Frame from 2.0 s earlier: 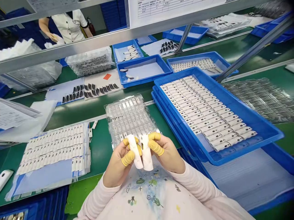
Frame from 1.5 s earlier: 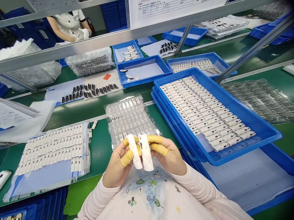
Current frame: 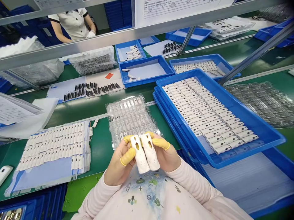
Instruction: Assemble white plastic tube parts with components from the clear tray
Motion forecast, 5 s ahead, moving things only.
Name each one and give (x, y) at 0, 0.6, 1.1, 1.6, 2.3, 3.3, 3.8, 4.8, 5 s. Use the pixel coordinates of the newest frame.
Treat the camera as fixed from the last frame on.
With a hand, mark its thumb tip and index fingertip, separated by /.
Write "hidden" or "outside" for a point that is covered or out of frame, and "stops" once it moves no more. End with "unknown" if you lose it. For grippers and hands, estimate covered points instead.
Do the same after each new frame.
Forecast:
white plastic half-tube shell: (140, 155) (131, 139) (128, 136) (120, 142) (117, 147) (121, 151) (135, 153) stops
white plastic half-tube shell: (150, 152) (139, 136) (136, 134) (133, 132) (134, 137) (129, 149) (139, 150) stops
left hand: (134, 146)/(138, 141) (130, 135)/(130, 128) (129, 134)/(129, 131) (126, 136)/(126, 132) (128, 141)/(125, 133) (126, 150)/(125, 146) (125, 146)/(123, 141) (127, 145)/(125, 138) (128, 145)/(125, 139)
right hand: (151, 139)/(146, 141) (140, 128)/(138, 130) (140, 127)/(138, 129) (142, 127)/(141, 128) (140, 127)/(137, 131) (130, 148)/(128, 146) (186, 128)/(182, 123) (197, 128)/(200, 130) (197, 131)/(199, 131)

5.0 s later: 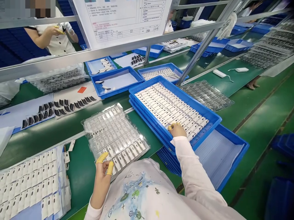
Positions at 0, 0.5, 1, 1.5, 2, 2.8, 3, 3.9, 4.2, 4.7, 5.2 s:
white plastic half-tube shell: hidden (173, 124) (158, 137) (120, 167) (121, 168) (128, 196) (128, 198) (124, 191) (123, 188) (125, 174) (122, 168)
white plastic half-tube shell: hidden hidden hidden (127, 175) (122, 170) (137, 192) (138, 193) (134, 188) (132, 185) (136, 172) (132, 155)
left hand: (111, 161)/(107, 154) (114, 160)/(111, 152) (123, 157)/(122, 144) (124, 173)/(126, 155) (125, 178)/(129, 161) (128, 187)/(136, 184) (129, 188)/(137, 184) (127, 185)/(133, 182) (125, 184)/(134, 173) (129, 180)/(131, 167) (127, 175)/(129, 172)

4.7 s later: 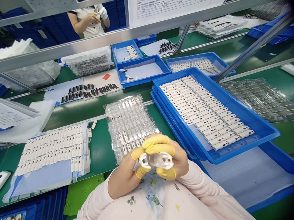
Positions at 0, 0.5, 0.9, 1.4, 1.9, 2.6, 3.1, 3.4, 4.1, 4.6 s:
white plastic half-tube shell: (144, 161) (141, 155) (143, 160) (142, 150) (139, 145) (137, 140) (133, 142) (123, 146) (119, 153) hidden
white plastic half-tube shell: (163, 161) (157, 144) (157, 138) (148, 135) (147, 134) (152, 136) (144, 145) (136, 148) (137, 141) (123, 143)
left hand: (147, 167)/(151, 156) (146, 162)/(147, 160) (142, 165)/(141, 154) (137, 146)/(139, 144) (136, 142)/(136, 140) (134, 139)/(135, 133) (132, 139)/(133, 137) (124, 144)/(122, 138) (122, 150)/(121, 147) (121, 150)/(119, 143)
right hand: (157, 173)/(148, 152) (142, 149)/(144, 145) (147, 141)/(145, 143) (138, 135)/(140, 139) (137, 134)/(139, 137) (139, 138)/(145, 140) (134, 147)/(137, 149) (129, 152)/(131, 153) (133, 144)/(134, 144) (123, 140)/(126, 139)

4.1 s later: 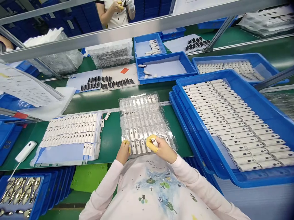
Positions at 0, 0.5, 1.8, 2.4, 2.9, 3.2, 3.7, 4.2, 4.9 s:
white plastic half-tube shell: (155, 142) (130, 143) hidden hidden hidden hidden (87, 152) stops
white plastic half-tube shell: hidden hidden hidden hidden (230, 154) (224, 153) (222, 142) (165, 141) (166, 153)
white plastic half-tube shell: hidden hidden hidden hidden (231, 161) (226, 161) (225, 152) (174, 149) (182, 167)
right hand: (147, 143)/(148, 143) (136, 137)/(139, 137) (162, 139)/(160, 138) (244, 152)/(251, 151) (235, 154)/(240, 153) (225, 152)/(230, 153) (224, 137)/(229, 142) (164, 142)/(171, 150) (173, 144)/(180, 140)

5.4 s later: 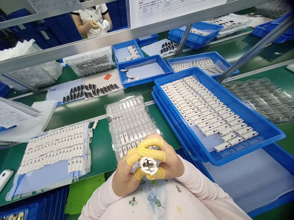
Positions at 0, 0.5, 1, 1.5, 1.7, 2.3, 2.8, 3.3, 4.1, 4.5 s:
white plastic half-tube shell: (144, 165) (144, 176) (143, 176) (142, 168) (128, 149) (138, 154) (139, 157) (140, 160) (142, 158) (140, 161)
white plastic half-tube shell: (153, 166) (155, 177) (153, 175) (152, 169) (154, 147) (148, 153) (149, 156) (153, 159) stops
left hand: (147, 173)/(148, 154) (146, 173)/(148, 160) (147, 172)/(153, 161) (145, 167)/(147, 155) (138, 158)/(132, 146) (136, 155)/(139, 142) (137, 158)/(141, 142) (134, 156)/(134, 148) (137, 158)/(136, 144) (135, 159)/(135, 142)
right hand: (147, 180)/(138, 153) (148, 182)/(139, 164) (146, 180)/(137, 164) (143, 176)/(138, 158) (146, 156)/(150, 148) (148, 146)/(148, 145) (150, 143)/(149, 148) (153, 138)/(150, 146) (152, 137)/(149, 143) (152, 145)/(146, 145)

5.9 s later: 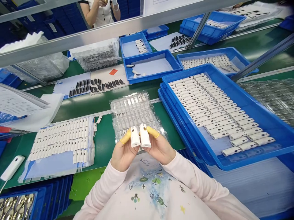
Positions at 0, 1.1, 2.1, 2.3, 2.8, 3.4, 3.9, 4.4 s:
white plastic half-tube shell: (135, 137) (121, 136) (124, 136) stops
white plastic half-tube shell: (145, 136) (135, 132) stops
white plastic half-tube shell: hidden hidden (207, 134) (205, 135) (213, 130) (153, 143) (153, 147) (150, 151)
white plastic half-tube shell: hidden hidden (209, 139) (206, 140) (195, 143) (161, 154) (163, 163) (158, 152)
left hand: (130, 132)/(131, 127) (121, 133)/(119, 130) (127, 139)/(128, 136) (127, 140)/(128, 137) (138, 141)/(139, 139) (153, 145)/(156, 134) (155, 159)/(160, 143) (151, 161)/(153, 143)
right hand: (145, 126)/(142, 129) (132, 131)/(132, 127) (215, 130)/(218, 131) (210, 131)/(214, 133) (212, 127)/(217, 132) (155, 132)/(164, 141) (157, 147)/(164, 149) (154, 168)/(149, 139)

